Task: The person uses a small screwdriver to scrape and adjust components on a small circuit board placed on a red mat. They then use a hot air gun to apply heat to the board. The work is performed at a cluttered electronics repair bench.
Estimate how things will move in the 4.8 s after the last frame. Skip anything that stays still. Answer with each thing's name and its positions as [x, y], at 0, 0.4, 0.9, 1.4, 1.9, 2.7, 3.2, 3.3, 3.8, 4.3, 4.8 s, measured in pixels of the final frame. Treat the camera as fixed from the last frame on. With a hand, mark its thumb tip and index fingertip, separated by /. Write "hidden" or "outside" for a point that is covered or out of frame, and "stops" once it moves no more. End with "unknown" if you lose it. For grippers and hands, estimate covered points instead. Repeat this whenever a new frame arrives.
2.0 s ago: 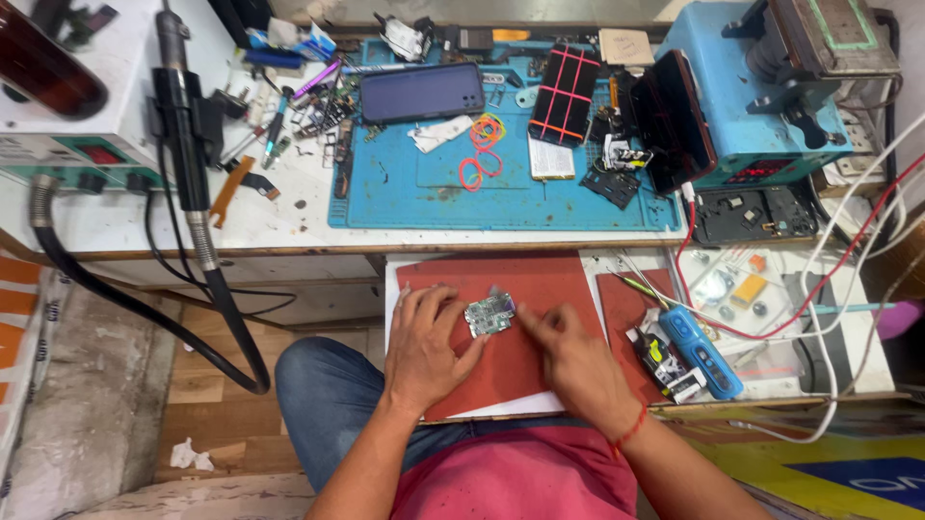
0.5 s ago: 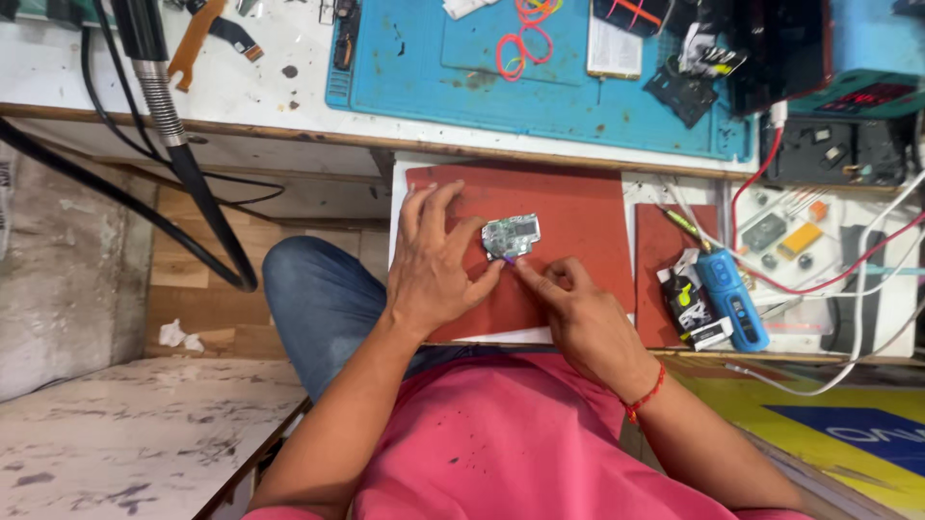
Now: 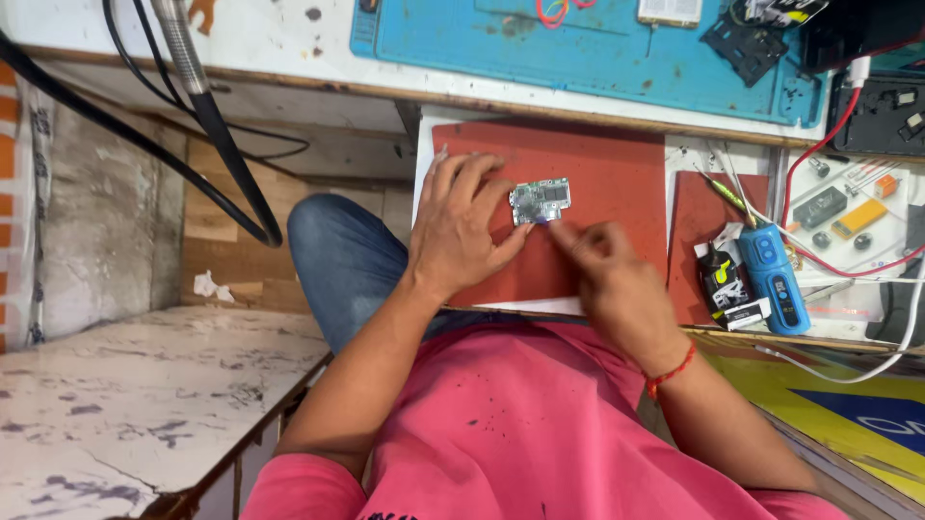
purple toothbrush: [543, 221] [562, 201] [541, 222] [543, 221] [546, 223] [574, 185] [562, 207] [545, 231] [549, 226] [562, 221] [566, 208]
left hand: [523, 227]/[507, 183] [523, 226]/[508, 180] [525, 227]/[512, 180] [530, 229]/[516, 187] [528, 232]/[522, 168] [529, 224]/[516, 177] [527, 229]/[510, 178] [530, 235]/[515, 183] [528, 238]/[509, 188] [529, 243]/[504, 203] [528, 232]/[505, 197]
right hand: [591, 259]/[558, 216] [600, 255]/[569, 206] [593, 266]/[547, 219] [589, 270]/[551, 220] [583, 273]/[554, 223] [608, 248]/[584, 195] [597, 266]/[569, 215] [589, 279]/[552, 225] [592, 278]/[557, 228] [601, 265]/[572, 221] [598, 256]/[573, 214]

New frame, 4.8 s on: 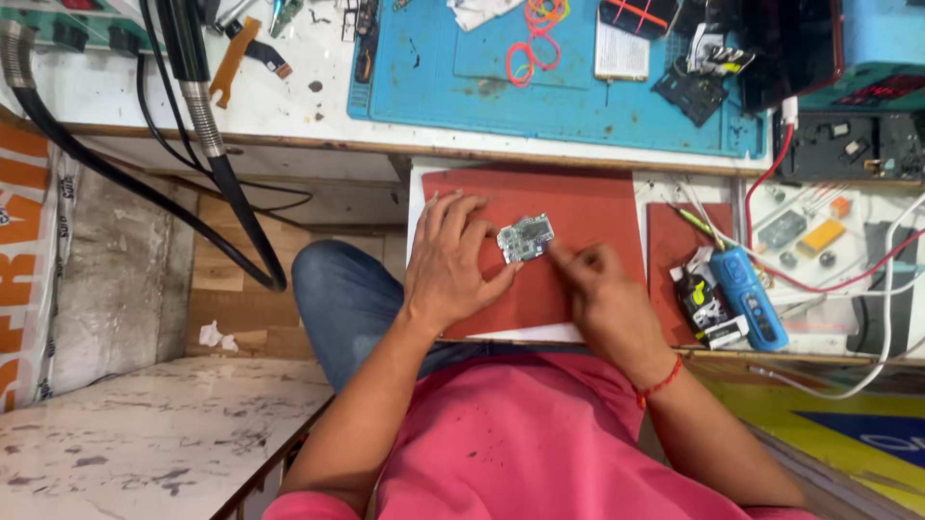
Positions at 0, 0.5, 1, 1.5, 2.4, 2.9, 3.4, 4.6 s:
purple toothbrush: [545, 243] [548, 221] [550, 223] [544, 242] [551, 221] [549, 221] [544, 226] [537, 240]
right hand: [579, 286]/[552, 248] [584, 271]/[561, 230] [588, 276]/[562, 231] [583, 285]/[549, 241] [584, 274]/[560, 233] [582, 272]/[558, 230] [580, 275]/[556, 235] [568, 284]/[542, 244]

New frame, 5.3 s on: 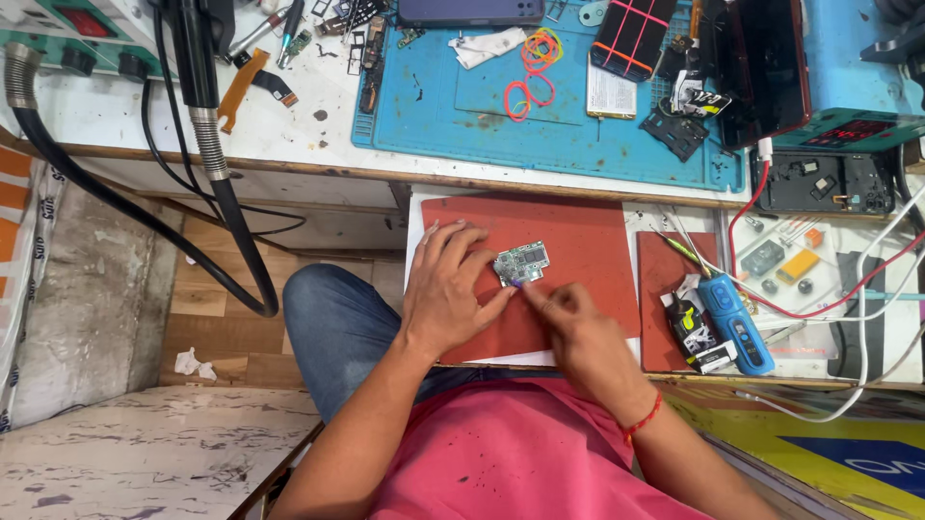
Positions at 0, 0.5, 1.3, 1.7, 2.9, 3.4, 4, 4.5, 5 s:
purple toothbrush: [517, 283] [537, 256] [537, 264] [542, 250] [542, 252] [534, 251] [515, 276] stops
right hand: [554, 328]/[523, 286] [571, 309]/[545, 266] [571, 317]/[539, 279] [580, 297]/[551, 260] [580, 303]/[551, 263] [571, 297]/[542, 260] [559, 314]/[522, 278] stops

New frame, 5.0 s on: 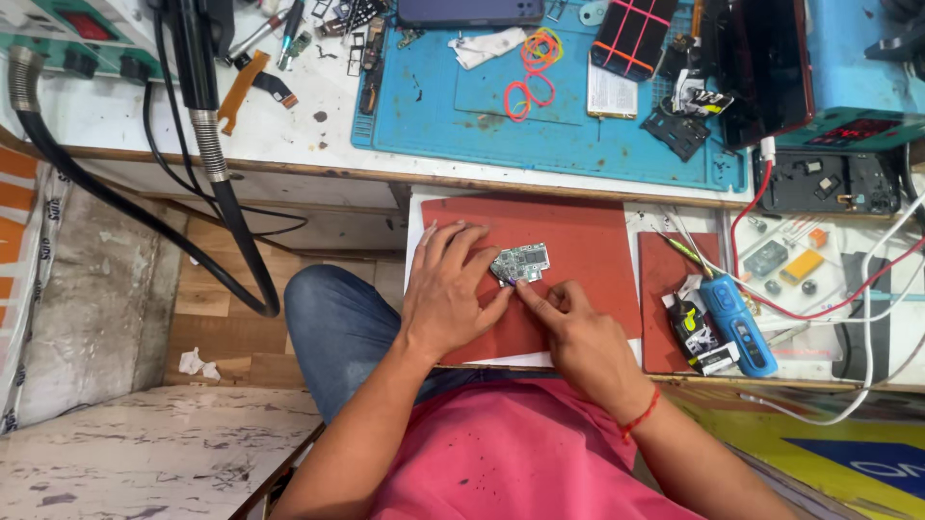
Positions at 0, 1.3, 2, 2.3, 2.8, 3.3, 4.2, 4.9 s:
purple toothbrush: [513, 280] [516, 282] [516, 281] [521, 274] [527, 263] [533, 257] [522, 279] [512, 282]
right hand: [557, 320]/[523, 281] [561, 324]/[525, 283] [557, 315]/[523, 278] [565, 314]/[528, 278] [568, 302]/[532, 266] [574, 300]/[545, 265] [564, 317]/[526, 279] [560, 318]/[520, 281]

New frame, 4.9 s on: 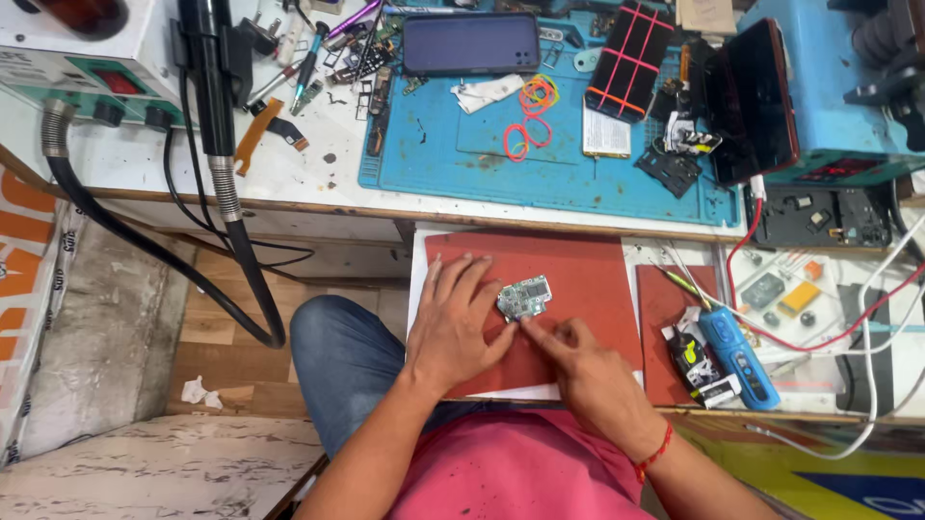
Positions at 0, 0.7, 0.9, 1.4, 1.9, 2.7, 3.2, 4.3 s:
purple toothbrush: [519, 316] [520, 321] [533, 310] [528, 306] [522, 315] [522, 301] [520, 317] [537, 297]
left hand: [512, 328]/[498, 283] [510, 332]/[498, 290] [512, 329]/[499, 292] [512, 332]/[500, 293] [507, 327]/[491, 287] [507, 325]/[494, 282] [509, 324]/[493, 274] [503, 335]/[479, 296]
right hand: [567, 352]/[527, 315] [563, 357]/[526, 318] [573, 349]/[537, 310] [570, 346]/[535, 309] [566, 353]/[530, 318] [568, 343]/[527, 306] [560, 352]/[517, 306] [572, 347]/[545, 305]

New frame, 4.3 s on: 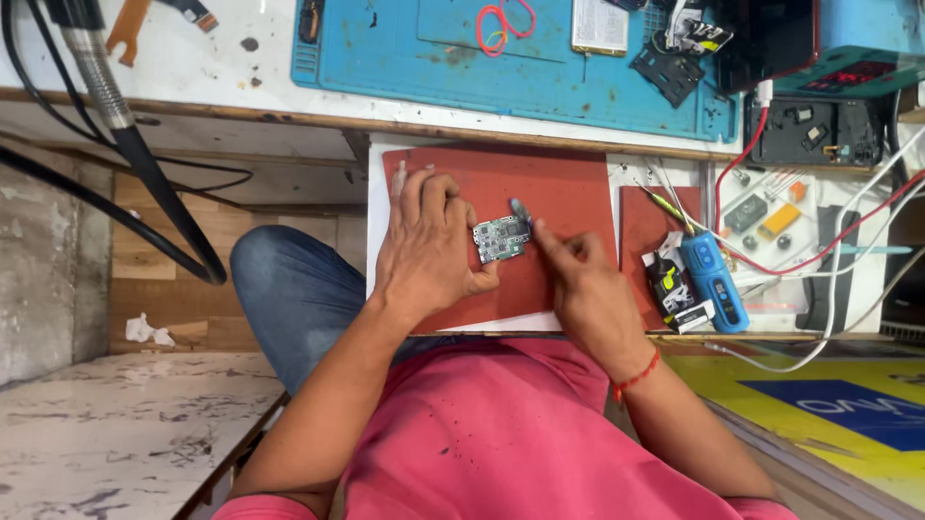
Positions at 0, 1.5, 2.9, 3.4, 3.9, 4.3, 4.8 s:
small green circuit board: [502, 238] [504, 219] [505, 224] [503, 230] [506, 224] stops
purple toothbrush: [528, 221] [509, 240] [539, 206] [532, 209] [532, 207] [515, 238] [519, 238]
left hand: [490, 263]/[463, 221] [494, 252]/[481, 208] [494, 250]/[473, 208] [493, 251]/[473, 211] [494, 255]/[473, 214] stops
right hand: [564, 275]/[536, 230] [558, 284]/[515, 240] [566, 257]/[545, 216] [565, 257]/[541, 217] [570, 260]/[543, 218] [560, 282]/[522, 241] [560, 279]/[526, 236]

